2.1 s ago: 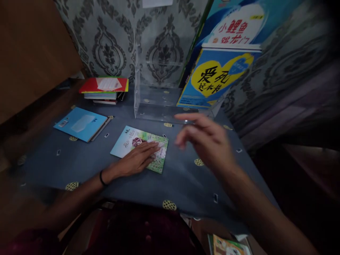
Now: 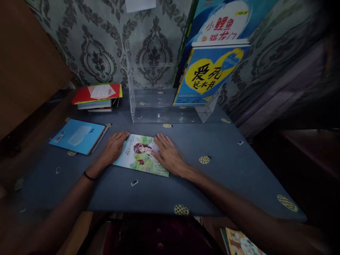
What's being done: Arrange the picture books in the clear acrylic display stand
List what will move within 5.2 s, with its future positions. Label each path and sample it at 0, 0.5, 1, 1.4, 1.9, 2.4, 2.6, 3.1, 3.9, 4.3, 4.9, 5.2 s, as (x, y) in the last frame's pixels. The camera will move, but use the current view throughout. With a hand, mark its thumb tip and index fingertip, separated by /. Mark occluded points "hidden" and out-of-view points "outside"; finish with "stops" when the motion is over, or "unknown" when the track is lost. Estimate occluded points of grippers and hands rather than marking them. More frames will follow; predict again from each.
green picture book with a girl on the cover: (142, 154) (143, 154) (143, 154) (144, 149) (145, 149) (144, 148) (144, 148) (144, 148) (145, 148) (145, 147) (145, 148) (147, 145)
left hand: (121, 140)/(130, 134) (152, 164)/(160, 155) (139, 172)/(151, 165) (141, 164)/(142, 149) (123, 149)/(130, 140) (137, 157)/(149, 148) (150, 152)/(163, 144) (124, 144)/(131, 135) (136, 170)/(136, 145) (134, 164)/(139, 152) (130, 161)/(152, 153) (130, 158)/(146, 150)
right hand: (150, 151)/(153, 138) (162, 142)/(156, 132) (152, 158)/(149, 142) (151, 164)/(144, 148) (128, 179)/(129, 153) (158, 169)/(158, 147) (157, 169)/(157, 148) (153, 167)/(151, 148) (157, 140)/(157, 130) (158, 141)/(156, 132) (158, 141)/(157, 131) (160, 136)/(156, 134)

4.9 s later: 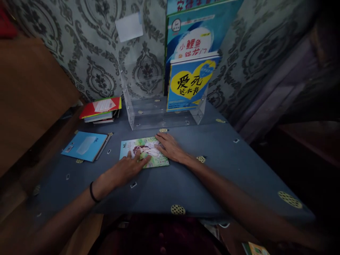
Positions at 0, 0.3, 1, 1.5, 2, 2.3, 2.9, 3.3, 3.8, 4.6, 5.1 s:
green picture book with a girl on the cover: (143, 152) (144, 149) (142, 154) (142, 155) (144, 155) (143, 156) (142, 156) (140, 156) (142, 156) (140, 163) (135, 167)
left hand: (130, 165)/(149, 157) (129, 162)/(143, 154) (134, 136)/(135, 137) (158, 155)/(158, 143) (131, 158)/(129, 145) (130, 158)/(130, 145) (151, 163)/(155, 147) (162, 186)/(171, 168) (134, 176)/(139, 157) (130, 152)/(132, 147) (121, 151)/(126, 151)
right hand: (155, 145)/(154, 136) (155, 140)/(153, 139) (153, 148)/(159, 150) (159, 144)/(163, 148) (154, 144)/(157, 146) (125, 162)/(126, 148) (154, 138)/(149, 131) (152, 144)/(146, 138) (148, 156)/(146, 146) (139, 189)/(132, 166) (140, 181)/(128, 166)

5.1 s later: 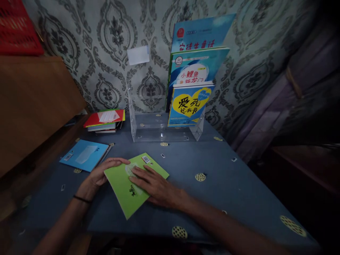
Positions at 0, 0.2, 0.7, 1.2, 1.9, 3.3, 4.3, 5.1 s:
green picture book with a girl on the cover: (135, 181) (136, 171) (158, 148) (158, 146) (159, 148) (155, 145) (189, 105) (187, 124)
left hand: (123, 162)/(128, 163) (120, 149)/(131, 156) (142, 139)/(148, 145) (146, 145)/(150, 148) (146, 147)/(148, 152) (145, 145)/(146, 152) (175, 108)/(173, 115) (174, 123)/(173, 125)
right hand: (140, 197)/(129, 179) (143, 183)/(136, 170) (171, 143)/(160, 147) (167, 145)/(161, 149) (168, 145)/(160, 150) (162, 152)/(158, 152) (198, 114)/(194, 112) (198, 124)/(198, 122)

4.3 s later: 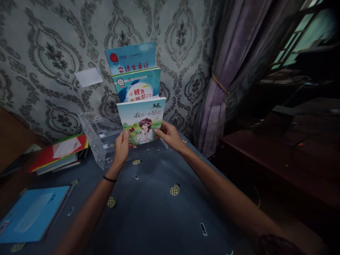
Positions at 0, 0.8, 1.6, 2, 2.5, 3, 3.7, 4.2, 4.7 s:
green picture book with a girl on the cover: (142, 122) (150, 137) (151, 136) (152, 135) (153, 134) (152, 134) (150, 136) stops
left hand: (128, 129)/(133, 134) (137, 139)/(137, 142) (137, 142)/(138, 143) (138, 144)/(138, 143) (137, 144)/(134, 133) stops
right hand: (152, 130)/(150, 126) (160, 135)/(159, 133) (163, 137)/(165, 134) (162, 140)/(164, 139) (162, 139)/(166, 136) (163, 141)/(163, 137) (163, 141)/(161, 132) (161, 143)/(157, 134) (162, 143)/(157, 134)

